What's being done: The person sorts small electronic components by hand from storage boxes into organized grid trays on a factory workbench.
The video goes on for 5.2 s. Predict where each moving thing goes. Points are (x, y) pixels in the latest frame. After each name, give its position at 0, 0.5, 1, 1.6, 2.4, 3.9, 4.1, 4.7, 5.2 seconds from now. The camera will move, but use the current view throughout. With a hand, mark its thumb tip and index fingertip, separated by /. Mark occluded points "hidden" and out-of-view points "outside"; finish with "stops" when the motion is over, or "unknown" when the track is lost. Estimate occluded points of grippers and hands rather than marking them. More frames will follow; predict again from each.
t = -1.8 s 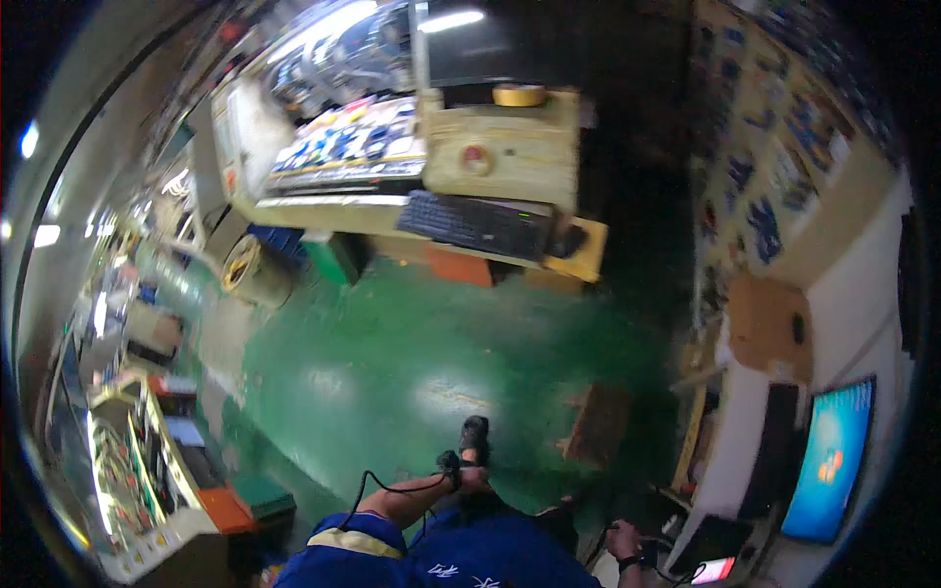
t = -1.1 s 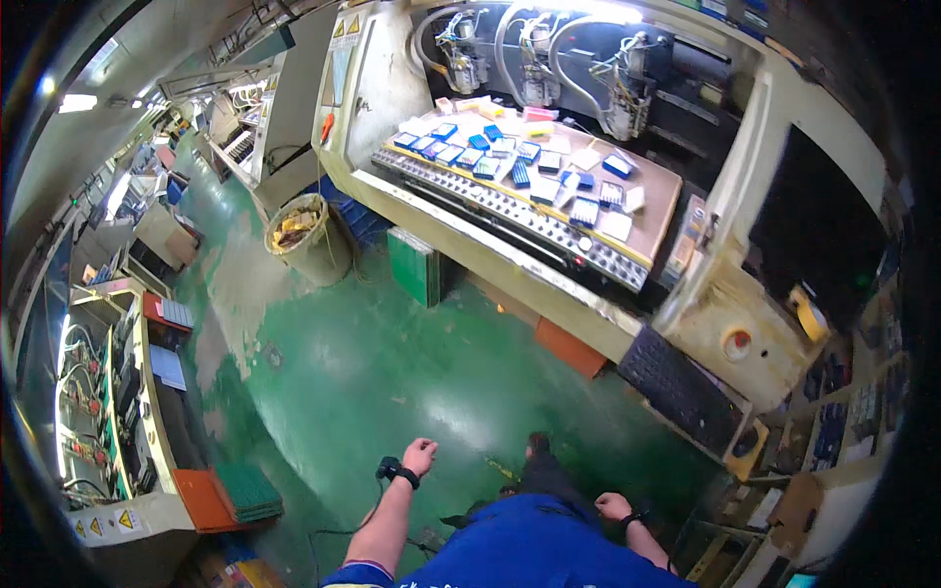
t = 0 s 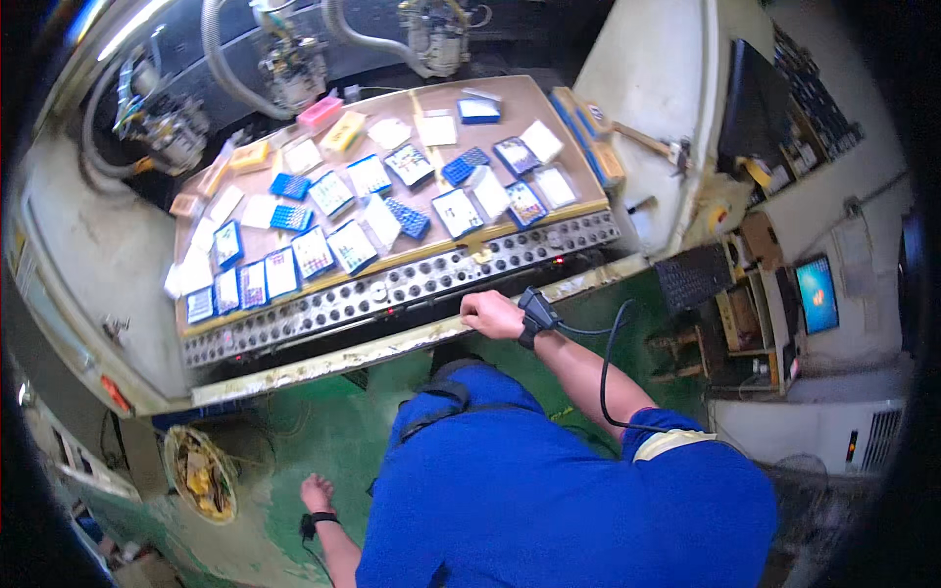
blue tray of drill bits with white insert: (200, 304) (200, 304) (200, 304) (200, 304) (206, 302) (183, 334) (184, 321) (180, 307) (183, 323)
small metal drill bit: hidden hidden hidden hidden hidden hidden hidden (219, 290) (202, 323)
left hand: (312, 474)/(315, 477) (357, 412)/(356, 416) (370, 447)/(371, 450) (348, 416)/(351, 423) (223, 321)/(202, 292) (206, 365)/(197, 342) (207, 354)/(202, 326) (206, 349)/(200, 309) (216, 366)/(205, 320)
right hand: (465, 321)/(467, 317) (515, 247)/(517, 249) (517, 180)/(522, 183) (442, 213)/(454, 216) (305, 371)/(310, 359) (241, 274)/(241, 274) (232, 267)/(230, 266) (221, 279)/(222, 280) (209, 317)/(204, 311)

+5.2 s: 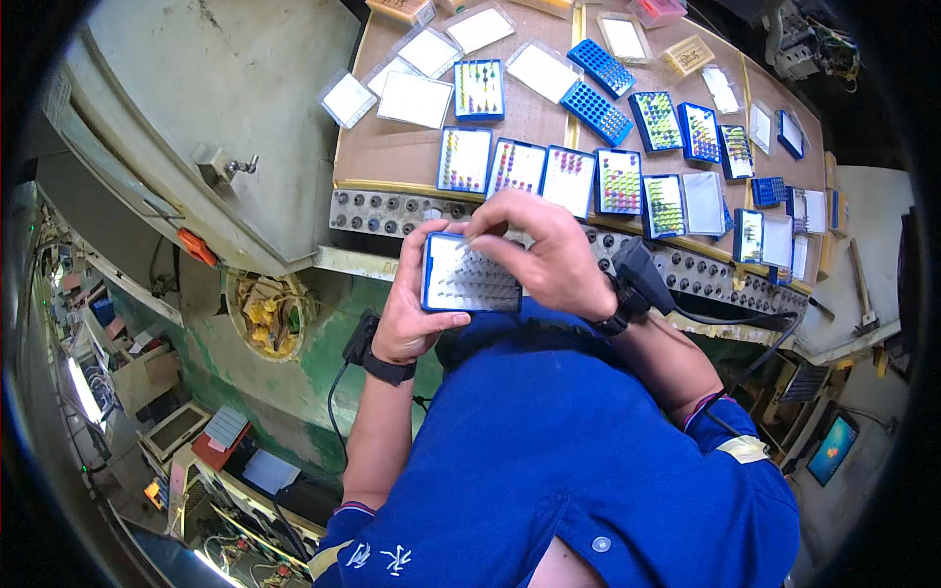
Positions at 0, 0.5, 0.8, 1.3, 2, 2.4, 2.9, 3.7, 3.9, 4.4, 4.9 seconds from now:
blue tray of drill bits with white insert: (470, 275) (474, 289) (475, 289) (462, 291) (453, 300) (468, 297) (460, 293) (468, 294) (472, 284) (478, 273) (439, 267)
small metal drill bit: (466, 248) (458, 287) (458, 291) hidden hidden hidden hidden hidden hidden hidden hidden
left hand: (473, 324)/(442, 220) (486, 343)/(451, 236) (486, 345)/(451, 238) (480, 343)/(445, 238) (482, 345)/(446, 246) (499, 340)/(471, 244) (505, 317)/(479, 239) (494, 313)/(472, 241) (501, 311)/(481, 235) (501, 307)/(479, 225) (476, 295)/(451, 223)
right hand: (483, 243)/(478, 230) (478, 289)/(476, 281) (478, 293)/(469, 284) (470, 292)/(472, 279) (470, 301)/(471, 293) (487, 295)/(485, 283) (484, 341)/(482, 267) (478, 353)/(464, 258) (482, 343)/(482, 241) (483, 333)/(485, 232) (465, 326)/(475, 227)

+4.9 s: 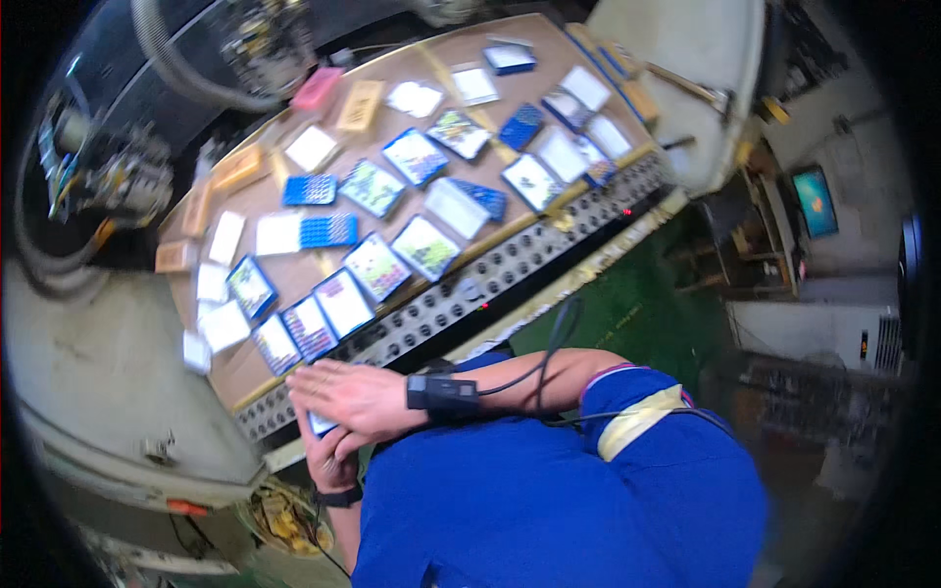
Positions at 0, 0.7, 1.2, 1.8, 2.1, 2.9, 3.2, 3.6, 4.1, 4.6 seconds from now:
blue tray of drill bits with white insert: (326, 419) (365, 383) (497, 331) (521, 328) (514, 345) (519, 345) (519, 349) (513, 349) (519, 314) (476, 361)
left hand: (346, 428)/(304, 387) (361, 414)/(332, 352) (512, 358)/(455, 314) (547, 349)/(474, 321) (541, 365)/(466, 346) (545, 364)/(473, 347) (545, 368)/(471, 352) (529, 375)/(469, 356) (537, 334)/(471, 317) (489, 380)/(434, 355)
right hand: (346, 456)/(296, 392) (402, 361)/(402, 319) (548, 251)/(539, 236) (545, 228)/(536, 218) (521, 197)/(511, 179) (483, 218)/(463, 181) (490, 213)/(475, 173) (494, 229)/(490, 231) (554, 335)/(495, 292) (516, 372)/(461, 334)

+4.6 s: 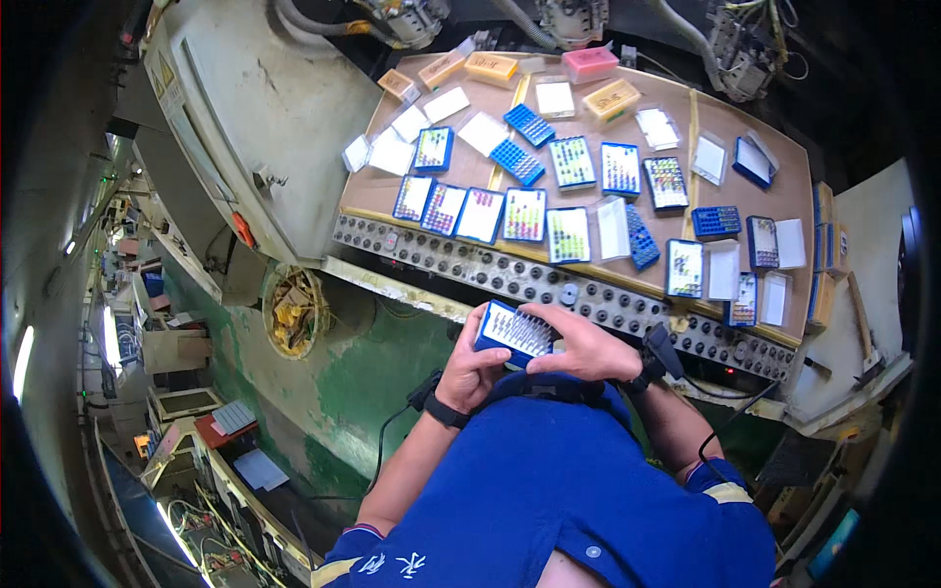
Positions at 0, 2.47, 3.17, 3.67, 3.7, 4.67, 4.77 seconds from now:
blue tray of drill bits with white insert: (515, 335) (413, 256) (418, 252) (410, 242) (409, 242) (406, 259) (406, 259)
small drill bit with pink collar: hidden hidden hidden (486, 197) (479, 196) (396, 235) (395, 233)
left hand: (508, 356)/(496, 304) (398, 284)/(415, 224) (395, 275)/(419, 225) (388, 263)/(415, 213) (387, 263)/(414, 212) (390, 288)/(406, 225) (389, 287)/(406, 225)
right hand: (529, 370)/(526, 309) (407, 237)/(407, 231) (482, 208)/(484, 203) (489, 201)/(491, 198) (484, 198)/(487, 196) (407, 238)/(403, 231) (407, 235)/(404, 227)

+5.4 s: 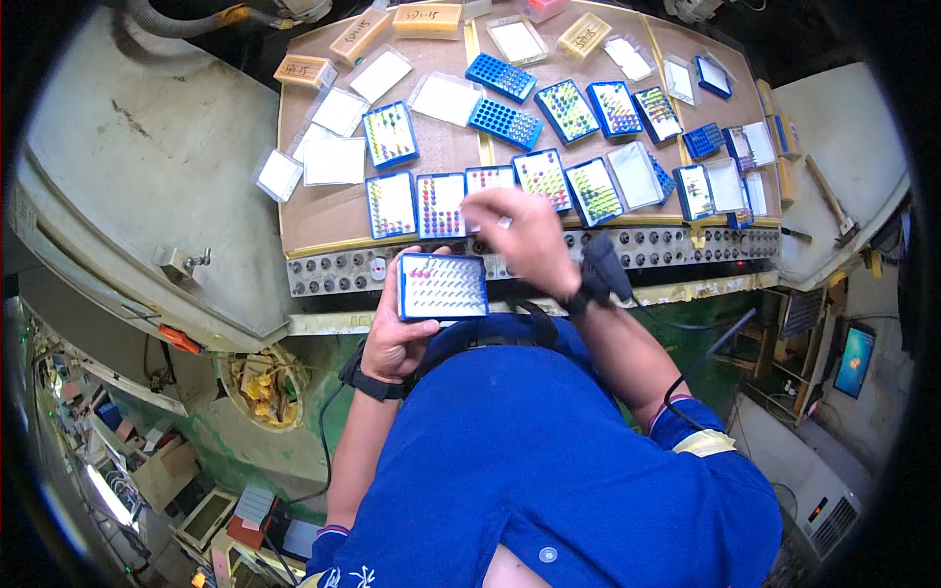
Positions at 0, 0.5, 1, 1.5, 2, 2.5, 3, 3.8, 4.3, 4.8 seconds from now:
blue tray of drill bits with white insert: (443, 287) (436, 274) (449, 281) (446, 293) (419, 307) (357, 298) (350, 251) (318, 286) (355, 285) (373, 308)
clear plastic lid with white label: (334, 160) (334, 160) (334, 160) (334, 160) (334, 160) (334, 160) (334, 160) (335, 180) (360, 245) (375, 280)
small drill bit with pink collar: hidden (494, 172) (433, 256) (429, 269) hidden hidden hidden hidden hidden hidden
left hand: (443, 331)/(417, 246) (438, 318)/(414, 238) (453, 327)/(425, 236) (453, 338)/(422, 247) (431, 349)/(402, 262) (373, 339)/(358, 254) (364, 295)/(356, 213) (314, 309)/(325, 256) (354, 302)/(345, 249) (380, 313)/(351, 248)
right hand: (476, 215)/(473, 206) (499, 173)/(499, 168) (445, 251)/(442, 243) (440, 267)/(436, 254) (422, 284)/(421, 275) (358, 271)/(358, 261) (354, 225)/(352, 216) (363, 162)/(374, 151) (403, 269)/(398, 239) (410, 313)/(388, 254)

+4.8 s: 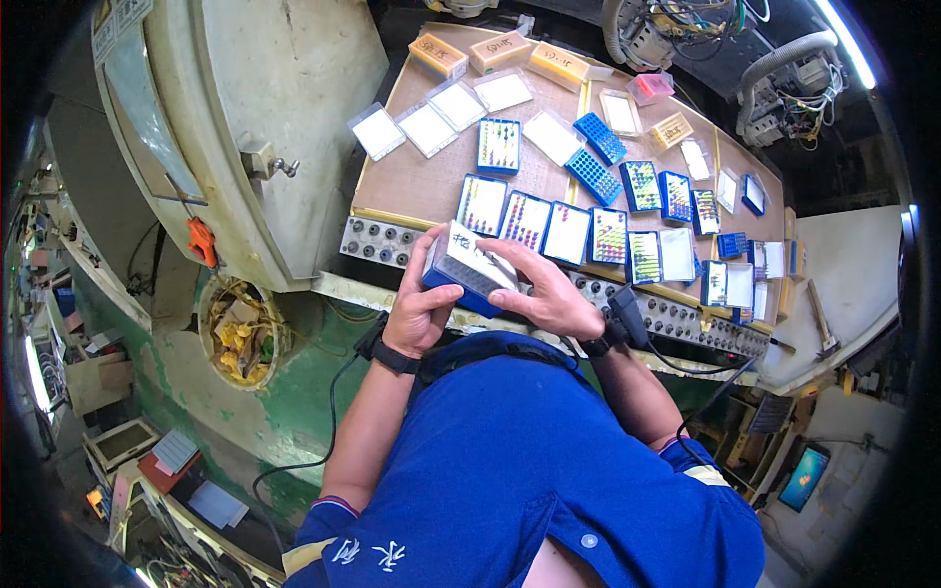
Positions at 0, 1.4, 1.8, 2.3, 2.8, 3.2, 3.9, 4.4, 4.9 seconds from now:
blue tray of drill bits with white insert: (463, 282) (387, 179) stops
clear plastic lid with white label: (478, 257) (385, 173) stops
small drill bit with colored collar: hidden hidden hidden hidden hidden hidden (529, 216) (523, 216) (532, 236)
left hand: (458, 291)/(441, 226) (399, 205)/(386, 190) (451, 238)/(453, 188) (496, 253)/(500, 238) (474, 261)/(474, 247) (480, 253)/(481, 238) (489, 226)/(491, 215) (482, 258)/(482, 248) (479, 271)/(480, 261)
right hand: (491, 299)/(485, 242) (549, 267)/(561, 235) (545, 256)/(563, 209) (534, 212)/(534, 209) (548, 223)/(550, 217) (536, 216)/(537, 209) (533, 217)/(535, 210) (525, 219)/(529, 216) (539, 238)/(533, 229)

